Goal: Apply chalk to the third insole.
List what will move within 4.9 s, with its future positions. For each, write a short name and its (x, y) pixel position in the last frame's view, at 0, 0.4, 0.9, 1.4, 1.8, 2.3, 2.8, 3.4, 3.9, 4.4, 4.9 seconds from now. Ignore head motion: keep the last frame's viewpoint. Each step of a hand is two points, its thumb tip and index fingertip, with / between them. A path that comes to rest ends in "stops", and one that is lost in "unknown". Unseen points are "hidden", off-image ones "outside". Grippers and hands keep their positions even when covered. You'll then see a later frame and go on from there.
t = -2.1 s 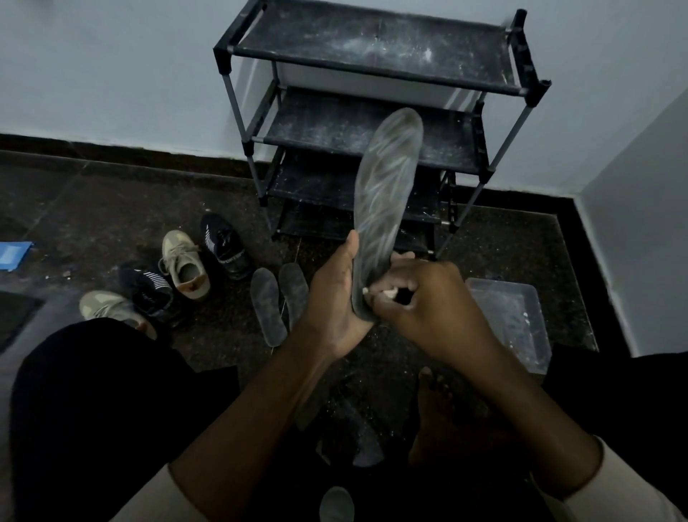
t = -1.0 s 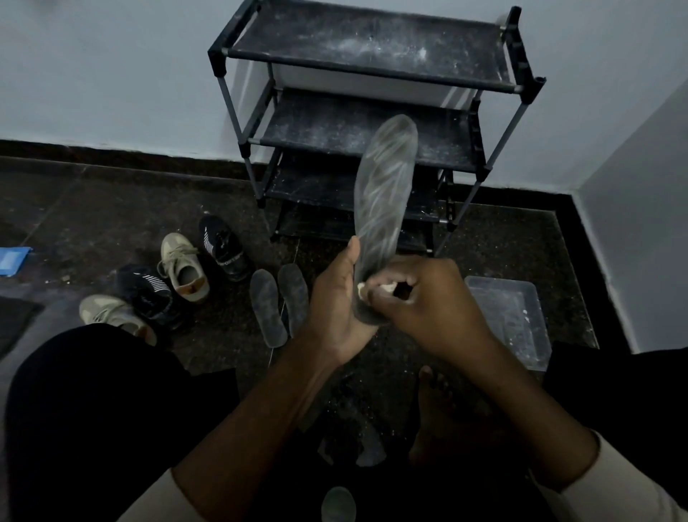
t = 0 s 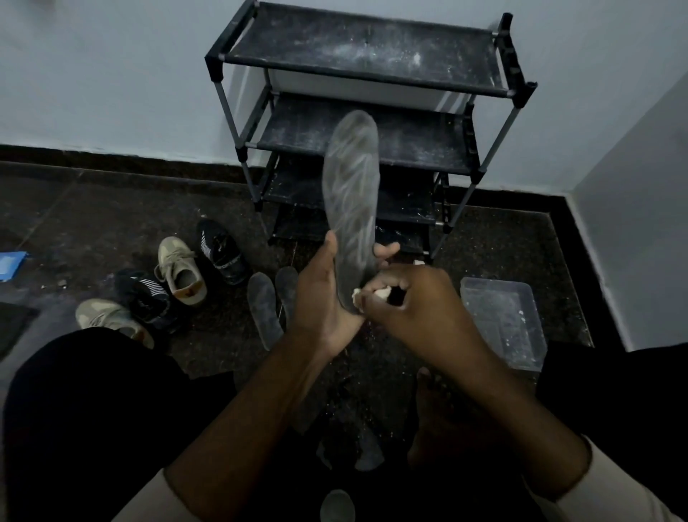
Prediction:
gray chalk-streaked insole: (353, 211) (339, 216) (346, 232) (354, 238) (351, 240) (347, 234) (349, 237) (363, 247) (356, 246) (371, 252) (371, 256)
small whitish chalk piece: (367, 295) (365, 293) (364, 284) (368, 278) (353, 293) (363, 281) (348, 299) (350, 290) (345, 319) (359, 273) (360, 292)
left hand: (332, 238)/(382, 243) (311, 225)/(362, 220) (316, 224)/(381, 247) (325, 228)/(390, 251) (323, 227)/(383, 243) (318, 225)/(381, 244) (318, 228)/(378, 239) (330, 234)/(383, 245) (321, 232)/(382, 239) (336, 240)/(387, 247) (343, 244)/(392, 252)
right hand: (359, 296)/(360, 301) (359, 290)/(360, 293) (368, 290)/(363, 274) (373, 280)/(366, 276) (364, 297)/(356, 298) (369, 284)/(366, 283) (356, 299)/(350, 297) (357, 294)/(349, 288) (354, 314)/(344, 312) (366, 274)/(361, 270) (365, 296)/(356, 290)

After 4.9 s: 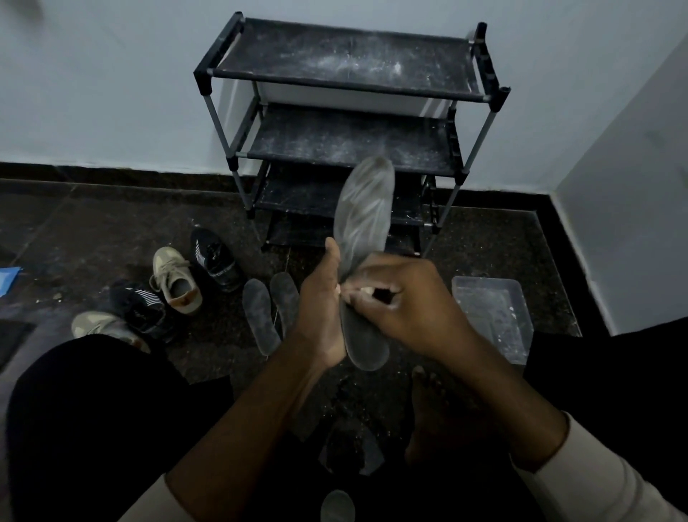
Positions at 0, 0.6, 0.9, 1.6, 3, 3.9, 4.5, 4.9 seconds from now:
gray chalk-streaked insole: (357, 256) (361, 256) (361, 255) (361, 254) (352, 259) (364, 258) (343, 253) (335, 246)
small whitish chalk piece: (346, 290) (354, 271) (357, 267) (354, 272) (359, 305) (371, 270) (356, 298) (352, 296)
left hand: (330, 245)/(377, 251) (327, 251)/(379, 255) (329, 250)/(376, 254) (328, 245)/(376, 251) (329, 246)/(374, 260) (347, 248)/(371, 254) (321, 243)/(374, 257) (313, 240)/(364, 250)
right hand: (351, 293)/(343, 288) (358, 273)/(353, 270) (361, 267)/(356, 268) (359, 277)/(353, 273) (363, 311)/(354, 304) (378, 274)/(376, 278) (365, 303)/(354, 296) (358, 300)/(352, 296)

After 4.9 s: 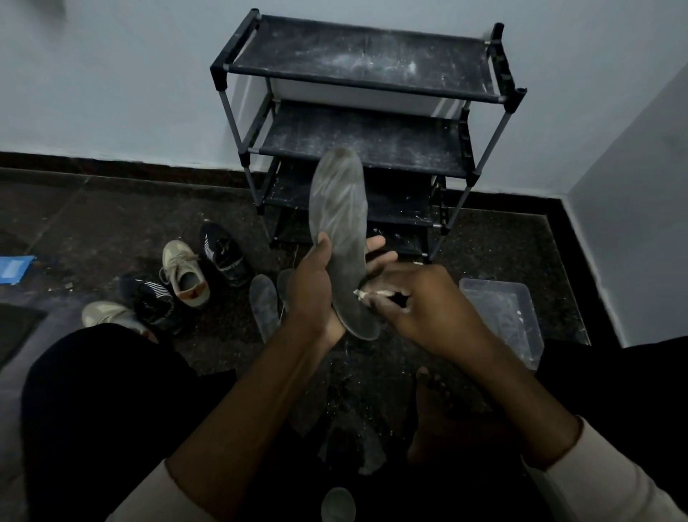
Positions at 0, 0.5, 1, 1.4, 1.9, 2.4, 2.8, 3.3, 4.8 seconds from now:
gray chalk-streaked insole: (346, 243) (371, 254) (375, 265) (383, 269) (383, 266) (390, 273) (387, 269) (391, 277) (405, 292)
small whitish chalk piece: (362, 294) (375, 263) (378, 266) (400, 248) (389, 270) (388, 266) (388, 273) (385, 261) (400, 241)
left hand: (324, 237)/(375, 249) (353, 249)/(377, 256) (357, 250)/(381, 253) (395, 296)/(402, 264) (396, 298)/(402, 260) (403, 299)/(411, 260) (397, 297)/(405, 261) (402, 305)/(415, 261) (413, 314)/(409, 241)
right hand: (368, 298)/(362, 293) (384, 269)/(378, 270) (385, 268)/(379, 269) (405, 253)/(403, 249) (396, 271)/(390, 266) (390, 269)/(383, 261) (389, 275)/(383, 266) (388, 262)/(381, 252) (409, 243)/(402, 234)

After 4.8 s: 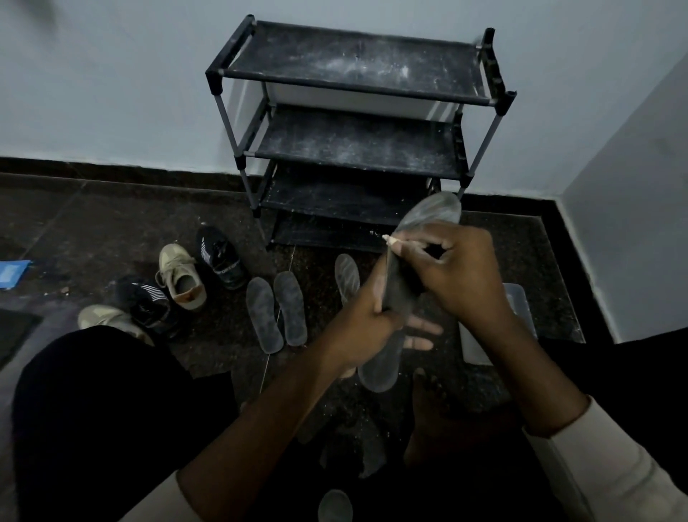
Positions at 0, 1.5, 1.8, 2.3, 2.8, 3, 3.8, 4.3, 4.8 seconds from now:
gray chalk-streaked insole: (398, 291) (383, 281) (379, 274) (386, 277) (383, 274) (379, 274) (377, 274) (374, 276) (380, 280)
small whitish chalk piece: (392, 240) (382, 262) (390, 253) (384, 249) (379, 273) (396, 253) (406, 247) (386, 263) (406, 242)
left hand: (406, 312)/(402, 241) (398, 305)/(396, 234) (396, 301)/(397, 233) (403, 300)/(404, 234) (392, 300)/(391, 228) (394, 298)/(387, 233) (387, 288)/(384, 243) (385, 287)/(386, 246) (391, 293)/(392, 246)
right hand: (401, 243)/(394, 234) (378, 264)/(376, 260) (384, 261)/(387, 247) (391, 250)/(388, 243) (383, 274)/(378, 268) (401, 256)/(398, 248) (410, 246)/(408, 241) (393, 266)/(390, 260) (409, 243)/(408, 239)

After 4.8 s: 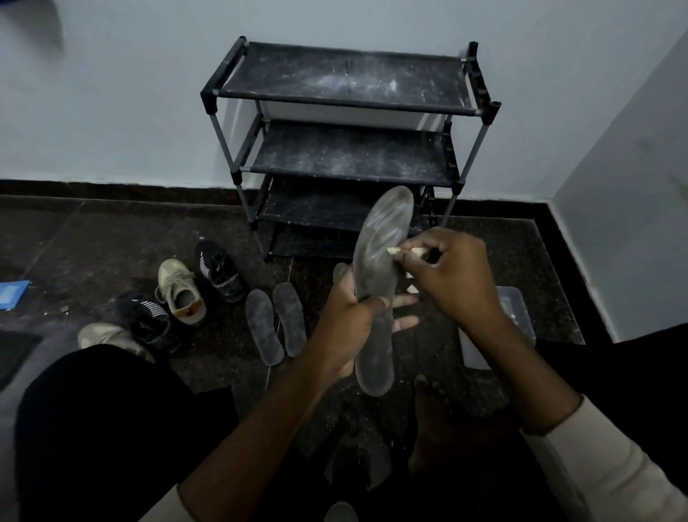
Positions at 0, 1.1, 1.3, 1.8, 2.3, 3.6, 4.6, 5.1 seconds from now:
gray chalk-streaked insole: (375, 288) (383, 296) (377, 296) (386, 299) (380, 298) (392, 306) (389, 304) (375, 310)
small whitish chalk piece: (399, 251) (390, 259) (377, 276) (389, 257) (374, 270) (382, 250) (390, 250) (377, 272)
left hand: (386, 301)/(385, 255) (394, 306)/(396, 260) (389, 303)/(392, 261) (397, 307)/(398, 262) (394, 304)/(394, 258) (400, 313)/(401, 250) (396, 312)/(395, 250) (391, 300)/(383, 258)
right hand: (402, 252)/(401, 248) (392, 257)/(388, 253) (380, 276)/(375, 273) (391, 257)/(387, 253) (378, 275)/(372, 269) (391, 253)/(387, 244) (397, 252)/(391, 243) (382, 278)/(377, 268)

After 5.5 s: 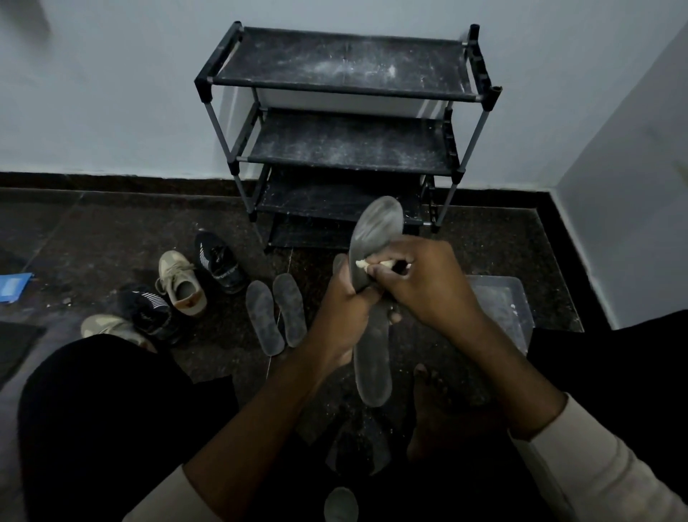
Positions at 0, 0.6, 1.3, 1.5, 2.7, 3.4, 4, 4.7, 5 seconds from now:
gray chalk-streaked insole: (374, 302) (379, 304) (378, 301) (383, 302) (369, 304) (362, 307) (376, 317) (382, 321) (383, 320)
small whitish chalk piece: (369, 264) (369, 258) (379, 255) (397, 237) (390, 254) (373, 286) (387, 244) (371, 257) (372, 252)
left hand: (385, 283)/(387, 251) (390, 283)/(392, 249) (387, 280)/(383, 247) (393, 283)/(388, 249) (380, 285)/(377, 246) (360, 264)/(366, 249) (379, 272)/(394, 264) (384, 279)/(398, 261) (387, 277)/(399, 258)
right hand: (373, 264)/(367, 258) (372, 260)/(367, 254) (385, 254)/(382, 252) (399, 236)/(398, 232) (394, 253)/(390, 249) (379, 287)/(375, 286) (394, 247)/(388, 243) (378, 259)/(371, 253) (380, 253)/(374, 247)

